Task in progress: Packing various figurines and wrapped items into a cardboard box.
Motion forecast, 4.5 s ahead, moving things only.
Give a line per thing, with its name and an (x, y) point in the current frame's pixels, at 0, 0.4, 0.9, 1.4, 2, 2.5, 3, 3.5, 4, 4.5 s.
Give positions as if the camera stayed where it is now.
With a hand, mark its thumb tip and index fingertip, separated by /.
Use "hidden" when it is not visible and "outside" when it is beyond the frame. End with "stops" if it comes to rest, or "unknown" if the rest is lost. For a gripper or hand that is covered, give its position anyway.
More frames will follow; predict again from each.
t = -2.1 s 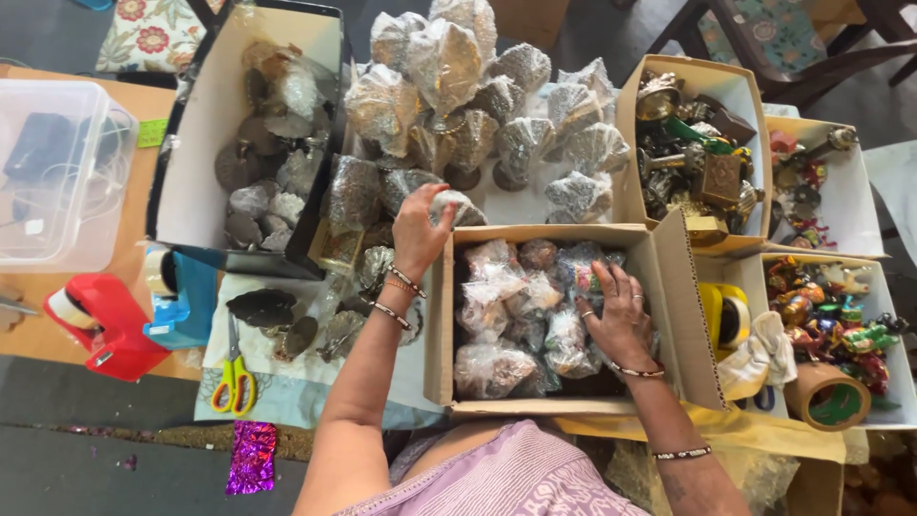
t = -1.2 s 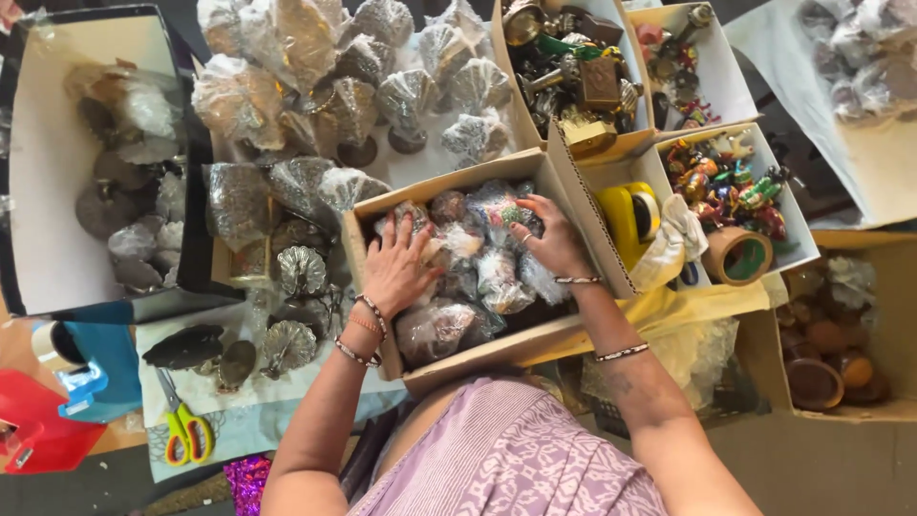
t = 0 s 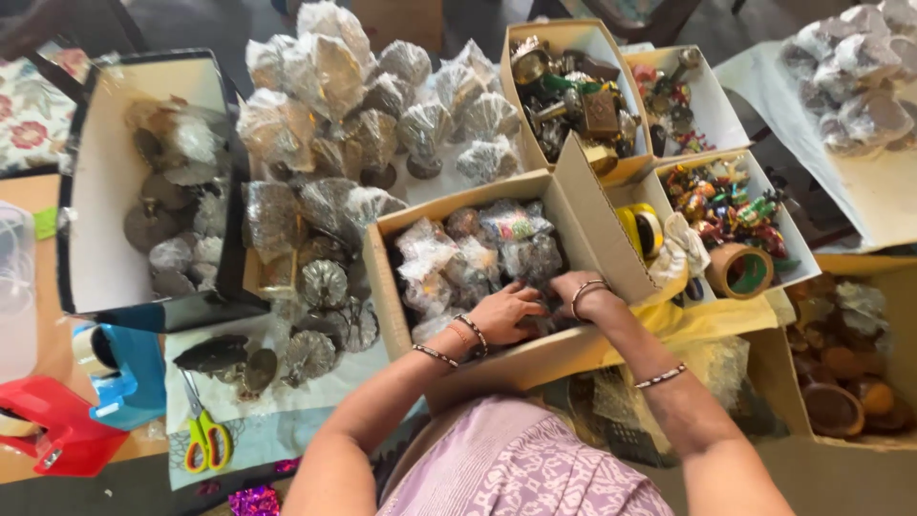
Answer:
wrapped blue and red oval figurine: (516, 222) (500, 224) (532, 205) (534, 209) (531, 217) (531, 217) (531, 217) (535, 215) (525, 214) (525, 213)
wrapped white and orange figurine: (426, 249) (426, 249) (426, 249) (426, 249) (426, 249) (426, 249) (426, 249) (426, 249) (424, 243) (475, 224)
wrapped green multicolored figurine: (542, 311) (532, 299) (532, 299) (532, 299) (532, 299) (530, 292) (496, 277) stops
wrapped dark grey figurine: (532, 259) (532, 259) (532, 259) (532, 259) (542, 272) (549, 264) (555, 259) hidden hidden hidden
left hand: (524, 329)/(540, 310) (508, 263)/(509, 246) (506, 263)/(506, 246) (505, 260)/(505, 244) (507, 266)/(506, 254) (517, 269)/(521, 251) (517, 269)/(522, 261) (490, 263)/(490, 251) (455, 256)/(454, 232) (488, 248)/(498, 237)
right hand: (558, 310)/(555, 289) (507, 243)/(500, 209) (535, 220)/(549, 216) (542, 218)/(561, 209) (544, 263)/(556, 251) (559, 291)/(553, 271) (552, 241)/(562, 236) (537, 229)/(549, 204) (525, 237)/(528, 196) (524, 235)/(529, 198)

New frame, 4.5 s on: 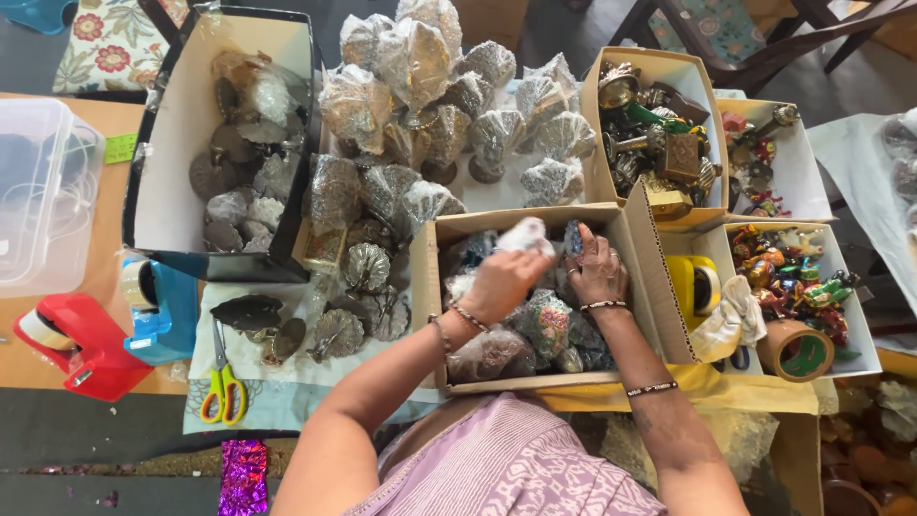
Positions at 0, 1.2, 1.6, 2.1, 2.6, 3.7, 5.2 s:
large bubble-wrapped gold fan ornament: (354, 106) (354, 106) (354, 106) (354, 106) (354, 106) (354, 106) (433, 157)
left hand: (533, 268)/(546, 258) (430, 271)/(425, 228) (431, 252)/(430, 207) (444, 256)/(427, 210) (437, 257)/(420, 222) (419, 224)/(404, 198) (425, 158)/(404, 119)
right hand: (568, 259)/(582, 223) (621, 262)/(643, 235) (622, 305)/(646, 284) (625, 301)/(647, 285) (612, 258)/(645, 221) (602, 245)/(627, 212) (609, 240)/(630, 215)

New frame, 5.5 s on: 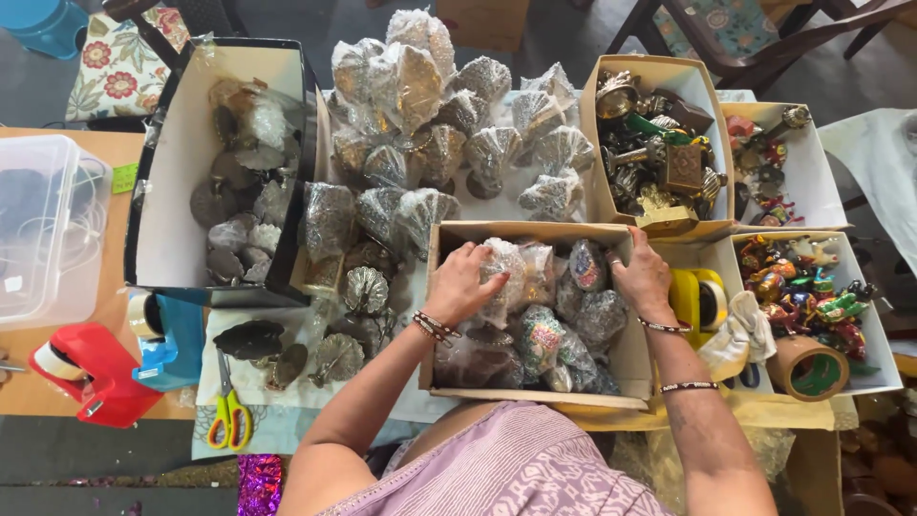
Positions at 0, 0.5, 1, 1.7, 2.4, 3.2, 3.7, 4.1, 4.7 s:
large bubble-wrapped gold fan ornament: (499, 275) (503, 280) (499, 287) (515, 265) (578, 310) (575, 301) (567, 303) stops
left hand: (505, 274)/(486, 249) (506, 300)/(491, 253) (505, 270)/(485, 221) (490, 268)/(504, 256) (531, 301)/(531, 281) (541, 312)/(539, 282) (342, 218)/(314, 191) (343, 222)/(310, 191) (341, 226)/(303, 202)
right hand: (609, 254)/(631, 226) (606, 254)/(629, 226) (609, 251)/(634, 222) (567, 286)/(552, 257) (585, 347)/(611, 303) (559, 305)/(556, 281) stops

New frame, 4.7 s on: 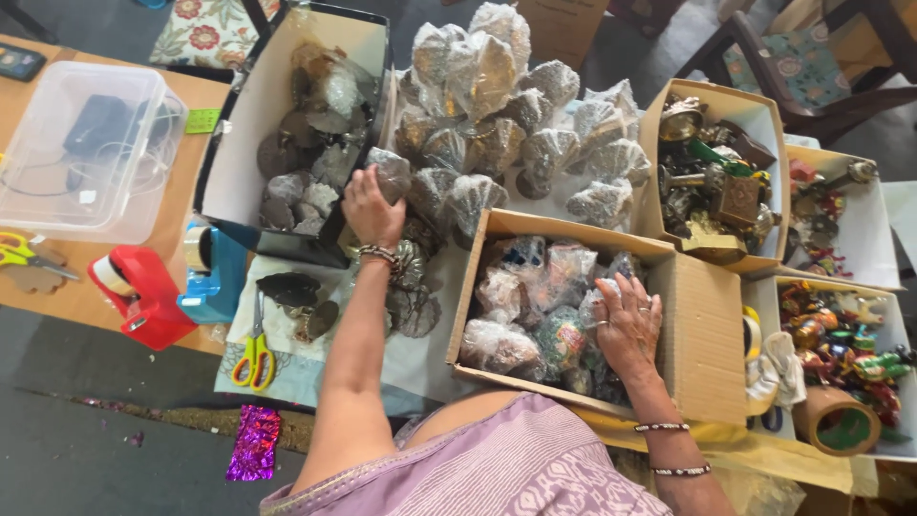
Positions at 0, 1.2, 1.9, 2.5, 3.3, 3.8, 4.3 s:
large bubble-wrapped gold fan ornament: (609, 308) (612, 307) (618, 305) (620, 305) (630, 307) stops
bubble-wrapped patterned block: (385, 175) (548, 306) (536, 294) stops
bubble-wrapped silver fan ornament: (476, 199) (476, 199) (476, 199) (483, 196) (476, 178) (567, 232) (565, 253)
left hand: (403, 196)/(373, 166) (550, 292)/(555, 278) (456, 177)/(442, 158) (492, 205)/(474, 166) (458, 165)/(454, 165) (539, 194)/(549, 186) (545, 241)/(553, 231)
right hand: (597, 305)/(601, 282) (596, 303)/(599, 281) (590, 305)/(600, 280) (588, 303)/(598, 281) (587, 302)/(598, 282) (618, 267)/(616, 243) (576, 257)/(581, 229)

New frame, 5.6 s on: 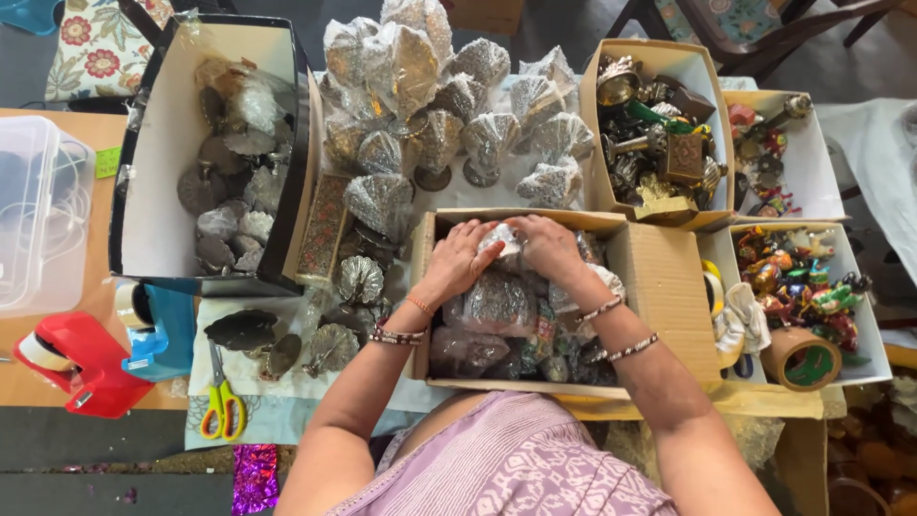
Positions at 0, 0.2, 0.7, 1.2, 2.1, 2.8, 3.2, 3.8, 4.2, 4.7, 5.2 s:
bubble-wrapped silver and gold fan ornament: (550, 183) (550, 183) (547, 185) (529, 186) (528, 300) (570, 343) (566, 353) (548, 354) (541, 348) stops
left hand: (500, 248)/(494, 225) (500, 247)/(492, 223) (464, 247)/(465, 237) (463, 248)/(464, 240) (488, 268)/(513, 263) (549, 357)/(561, 321) (542, 374)/(554, 345) (531, 360)/(541, 335) (392, 312)/(382, 307) (304, 319)/(335, 316) (481, 358)/(484, 312)
right hand: (528, 236)/(508, 223) (520, 234)/(509, 219) (581, 165)/(582, 158) (549, 177)/(537, 176) (552, 292)/(553, 273) (585, 349)/(598, 331) (592, 369)/(582, 355) (580, 376)/(582, 363) (716, 350)/(733, 344) (756, 371)/(734, 361) (564, 377)/(585, 341)

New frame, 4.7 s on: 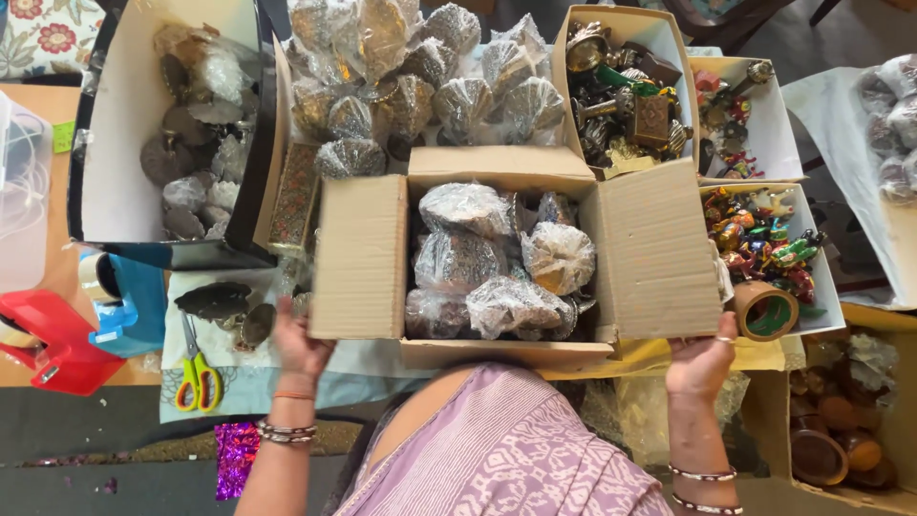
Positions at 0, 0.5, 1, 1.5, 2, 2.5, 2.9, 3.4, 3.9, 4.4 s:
brown cardboard box with flaps: (504, 265) (504, 265) (509, 268) (495, 268) (505, 279) (480, 285) (468, 278) (483, 266) (485, 266) (500, 274)
bubble-wrapped silver and gold fan ornament: (516, 307) (516, 307) (516, 307) (516, 307) (528, 319) (530, 255) (321, 154) (313, 120) (309, 97) (310, 113)
left hand: (281, 298)/(313, 295) (459, 327)/(460, 281) (436, 330)/(421, 270) (365, 271)/(350, 248) (521, 330)/(515, 314) (508, 246)/(497, 238) (303, 119)/(288, 122) (273, 95)/(248, 97) (330, 126)/(309, 104) (347, 294)/(357, 331)
right hand: (726, 330)/(706, 322) (541, 341)/(560, 304) (646, 308)/(658, 292) (572, 314)/(584, 294) (694, 299)/(712, 287) (536, 318)/(577, 282) (506, 301)/(516, 259) (505, 311)/(509, 278) (551, 307)/(539, 282) (651, 302)/(662, 275)

